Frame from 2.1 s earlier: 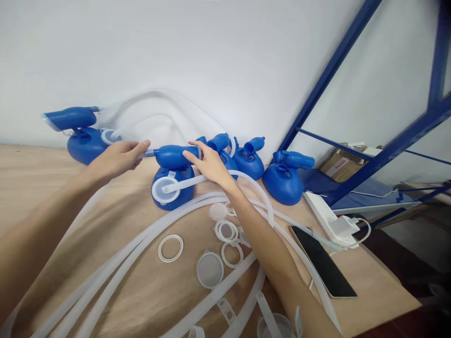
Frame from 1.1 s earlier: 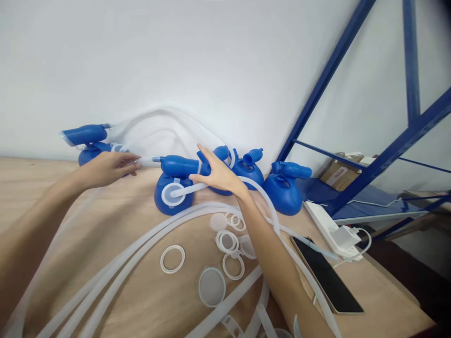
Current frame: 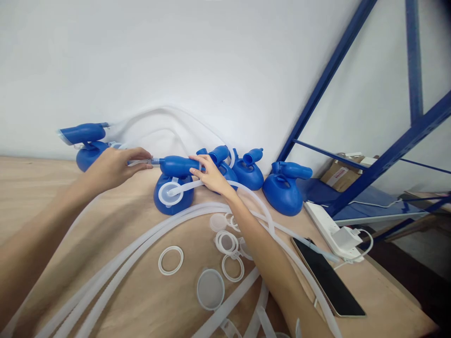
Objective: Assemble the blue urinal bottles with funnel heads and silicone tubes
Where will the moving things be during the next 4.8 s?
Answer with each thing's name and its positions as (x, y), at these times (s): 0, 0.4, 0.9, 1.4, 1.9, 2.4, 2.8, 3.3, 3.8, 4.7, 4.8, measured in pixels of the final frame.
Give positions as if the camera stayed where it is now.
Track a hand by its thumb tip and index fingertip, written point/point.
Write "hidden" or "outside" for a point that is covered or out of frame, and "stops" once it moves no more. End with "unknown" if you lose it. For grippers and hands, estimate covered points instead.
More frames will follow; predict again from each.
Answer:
blue funnel head: (179, 166) (178, 166) (177, 167) (176, 167) (175, 168) (176, 169) (176, 169) (174, 166) (172, 165) stops
silicone tube with white cap: (224, 310) (225, 309) (227, 308) (226, 311) (226, 308) (228, 306) (227, 306) (229, 308) (288, 230) (155, 324) (155, 321)
translucent lid with strap: (210, 289) (210, 289) (210, 289) (210, 289) (210, 289) (210, 289) (210, 289) (210, 289) (209, 272) (207, 247) (206, 244)
left hand: (150, 162)/(150, 160) (156, 156)/(154, 161) (163, 159)/(157, 162) (159, 158)/(154, 161) (158, 161)/(155, 162) (159, 162)/(152, 164) (160, 165)/(155, 162) (154, 162)/(153, 157) stops
right hand: (190, 169)/(186, 156) (188, 169)/(185, 157) (187, 171)/(183, 157) (187, 170)/(182, 158) (187, 170)/(182, 158) (186, 172)/(182, 159) (186, 172)/(182, 159) (198, 157)/(192, 154) outside (210, 287)/(195, 250) (207, 281)/(193, 244)

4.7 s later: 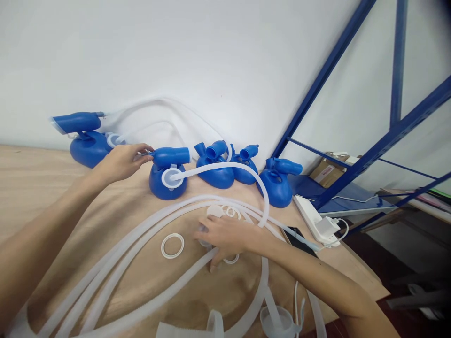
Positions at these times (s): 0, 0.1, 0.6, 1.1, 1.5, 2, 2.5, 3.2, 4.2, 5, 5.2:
blue urinal bottle with white cap: (168, 182) (168, 182) (168, 182) (165, 181) (165, 183) (167, 182) (171, 182) (175, 183) (178, 183) stops
silicone tube with white cap: (159, 300) (159, 299) (226, 301) (236, 293) (233, 275) stops
translucent lid with strap: (206, 235) (205, 232) (201, 173) (200, 154) (191, 157) (187, 158) (191, 159) (193, 161) (191, 159) (186, 159) (187, 158)
left hand: (152, 155)/(153, 152) (152, 155)/(152, 152) (152, 155)/(156, 147) (149, 158)/(159, 149) (151, 159)/(159, 149) (171, 162)/(162, 149) (178, 161)/(166, 155) (178, 166)/(172, 158) (179, 163)/(173, 154) (174, 162)/(171, 154) (175, 163)/(172, 153)
right hand: (209, 268)/(195, 238) (206, 263)/(193, 231) (192, 168)/(198, 170) (195, 141)/(198, 130) (192, 151)/(185, 148) (184, 144)/(177, 145) (184, 144)/(186, 140) (189, 144)/(181, 147) (184, 149)/(187, 148) (181, 168)/(176, 153) (181, 166)/(175, 153)

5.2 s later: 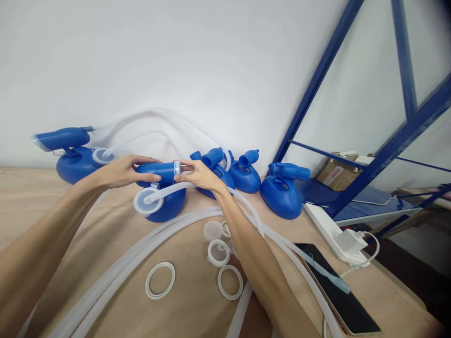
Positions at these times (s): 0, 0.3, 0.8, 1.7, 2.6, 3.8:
left hand: (163, 176)/(162, 165) (165, 177)/(166, 166) (154, 173)/(155, 161) (157, 175)/(158, 162) (161, 174)/(161, 163) (165, 175)/(164, 166)
right hand: (170, 180)/(165, 164) (176, 185)/(171, 165) (170, 185)/(169, 175) (170, 181)/(175, 172) (173, 181)/(174, 182) (171, 173)/(171, 158)

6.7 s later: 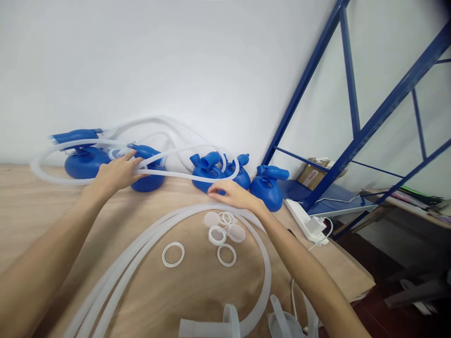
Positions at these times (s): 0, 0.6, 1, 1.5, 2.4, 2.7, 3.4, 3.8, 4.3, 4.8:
silicone tube with white cap: (88, 181) (115, 194) (124, 216) (84, 212) (167, 239) stops
blue funnel head: (210, 161) (210, 161) (210, 161) (210, 161) (210, 161) (212, 160) (209, 166) (211, 168) (204, 172) (200, 182)
small white ring: (217, 235) (217, 235) (217, 235) (218, 225) (219, 220) (229, 200) (221, 201) (219, 202) (218, 198) (234, 189)
blue urinal bottle: (209, 178) (209, 178) (209, 178) (209, 178) (209, 178) (209, 178) (208, 185) (210, 186) (210, 183) (227, 183)
left hand: (154, 170)/(147, 160) (159, 192)/(179, 176) (166, 212)/(178, 194) (112, 205)/(130, 199) (204, 173)/(198, 161) (212, 164)/(204, 154) (210, 173)/(202, 160) (210, 177)/(203, 165) (205, 179)/(195, 167) (202, 183)/(193, 163)
right hand: (209, 195)/(207, 195) (207, 227)/(201, 214) (204, 226)/(200, 217) (204, 222)/(200, 217) (205, 212)/(203, 209) (218, 196)/(217, 197) (211, 196)/(211, 196) (210, 195)/(209, 194) (210, 191)/(209, 193) (218, 177)/(211, 173)

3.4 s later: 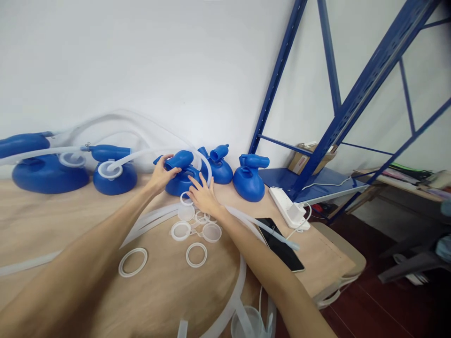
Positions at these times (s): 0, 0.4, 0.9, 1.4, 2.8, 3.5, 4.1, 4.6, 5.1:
blue funnel head: (179, 161) (181, 163) (170, 168) (151, 179) (156, 190) (156, 195) (148, 198) (140, 202) (136, 204)
small white ring: (187, 198) (185, 199) (185, 195) (175, 184) (171, 186) (193, 182) (187, 186) (167, 196) (157, 201)
left hand: (182, 168)/(175, 155) (182, 173)/(174, 160) (173, 175)/(164, 163) (156, 180)/(150, 159) (163, 196)/(160, 151) (162, 206)/(166, 179) (151, 207)/(162, 178) unknown
right hand: (187, 193)/(188, 193) (185, 192)/(187, 191) (186, 188)/(186, 190) (178, 171)/(175, 168) (156, 187)/(154, 169) (170, 183)/(173, 167) (150, 204)/(163, 166) (179, 242)/(174, 226) (185, 240)/(185, 235)

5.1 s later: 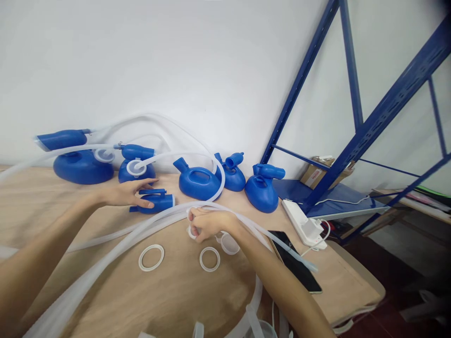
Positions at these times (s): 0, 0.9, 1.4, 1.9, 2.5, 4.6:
blue funnel head: (154, 202) (159, 193) (159, 193) (159, 193) (159, 193) (145, 179)
small white ring: (173, 201) (175, 196) (176, 192) (176, 192) (176, 192) (166, 177)
small white ring: (193, 230) (191, 207) (167, 186) (172, 164) (175, 166) (170, 168)
left hand: (157, 198)/(159, 180) (192, 205)/(188, 205) (168, 183)/(162, 181) (177, 166)/(172, 163) (182, 167)/(178, 161) (141, 190)/(143, 169)
right hand: (197, 242)/(198, 238) (186, 210)/(189, 204) (205, 194)/(206, 181) (204, 195)/(205, 183) (205, 198)/(205, 184) (195, 200)/(196, 202)

